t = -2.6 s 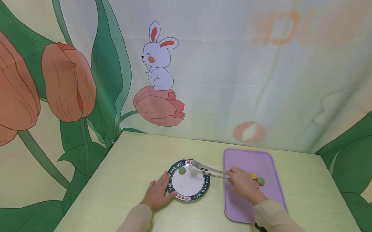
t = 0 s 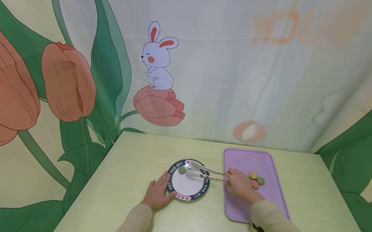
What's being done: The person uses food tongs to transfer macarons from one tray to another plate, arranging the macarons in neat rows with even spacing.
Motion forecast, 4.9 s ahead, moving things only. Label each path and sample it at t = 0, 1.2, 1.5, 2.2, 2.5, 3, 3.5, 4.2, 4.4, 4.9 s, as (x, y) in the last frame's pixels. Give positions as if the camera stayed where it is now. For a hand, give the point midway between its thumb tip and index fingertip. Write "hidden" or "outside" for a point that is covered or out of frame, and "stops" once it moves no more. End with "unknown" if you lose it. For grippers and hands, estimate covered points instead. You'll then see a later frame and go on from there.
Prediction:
white and lilac food tongs: (210, 174) (220, 175) (223, 176) (230, 176) (233, 177) (238, 178) (243, 179) (251, 183) (253, 183) (255, 184)
right hand: (217, 172) (228, 174) (231, 175) (235, 176) (239, 176) (244, 178) (249, 181) (255, 183) (256, 183) (259, 184)

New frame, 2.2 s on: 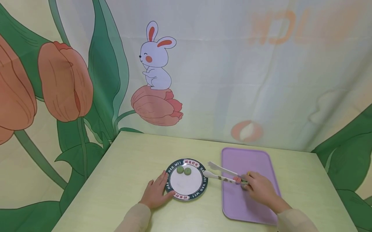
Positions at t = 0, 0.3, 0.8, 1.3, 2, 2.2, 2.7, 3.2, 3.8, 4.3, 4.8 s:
white and lilac food tongs: (228, 175) (231, 176) (236, 177) (241, 178) (249, 182) (250, 182) (252, 182) (255, 184) stops
right hand: (233, 175) (236, 175) (241, 177) (246, 180) (253, 181) (254, 182) (256, 183) (259, 185) stops

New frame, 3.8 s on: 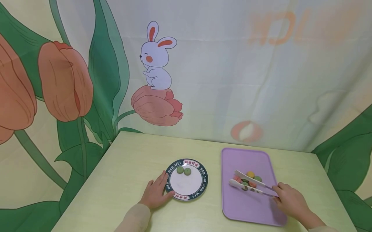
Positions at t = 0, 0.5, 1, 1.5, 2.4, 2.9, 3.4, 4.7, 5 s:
white and lilac food tongs: (255, 184) (255, 185) (256, 185) (256, 184) (253, 179) (249, 177) (245, 176) (231, 174) (227, 174)
pink macaron: (237, 179) (237, 179) (238, 179) (238, 176) (235, 171) (231, 169) (227, 167) (213, 168) (210, 168)
right hand: (259, 185) (260, 187) (261, 187) (261, 186) (258, 181) (254, 178) (250, 176) (237, 173) (236, 174)

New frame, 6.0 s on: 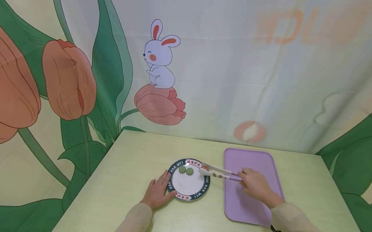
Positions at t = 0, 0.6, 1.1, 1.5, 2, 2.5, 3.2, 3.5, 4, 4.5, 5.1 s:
white and lilac food tongs: (223, 173) (220, 174) (218, 174) (217, 173) (216, 173) (216, 174) (218, 175) (221, 175) (225, 176) (229, 177) (236, 179)
pink macaron: (205, 168) (202, 168) (200, 168) (200, 169) (198, 169) (196, 171) stops
right hand: (230, 173) (226, 173) (224, 172) (223, 172) (221, 172) (222, 172) (226, 173) (229, 174) (233, 175) (236, 177) (242, 178)

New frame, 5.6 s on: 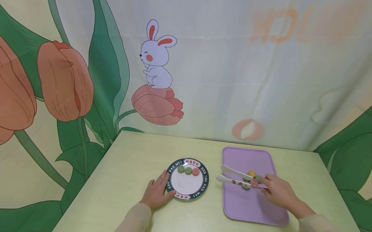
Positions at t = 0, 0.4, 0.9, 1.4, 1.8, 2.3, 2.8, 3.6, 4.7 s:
white and lilac food tongs: (242, 178) (246, 179) (251, 182) (256, 184) (259, 185) (263, 187) (265, 189) (267, 190) (264, 185)
green macaron: (246, 186) (246, 186) (246, 186) (246, 186) (246, 186) (246, 186) (246, 186) (247, 183) (244, 178)
right hand: (247, 178) (252, 180) (257, 183) (262, 185) (264, 187) (267, 188) (269, 191) (271, 191) (269, 187)

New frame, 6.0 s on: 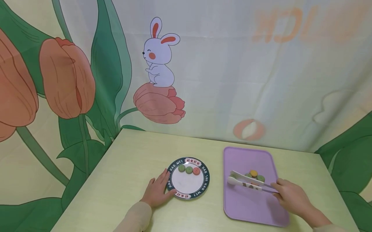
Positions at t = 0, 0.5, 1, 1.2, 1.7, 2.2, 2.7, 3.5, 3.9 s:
white and lilac food tongs: (253, 182) (247, 181) (240, 180) (237, 180) (229, 179) (223, 178) (218, 178) (210, 177) (207, 177)
green macaron: (233, 176) (227, 175) (221, 174) (218, 175) (211, 174) (205, 174) (200, 174) (191, 174) (189, 174)
right hand: (258, 183) (252, 181) (245, 178) (242, 178) (238, 176) (232, 176) (228, 177) (218, 174) (216, 174)

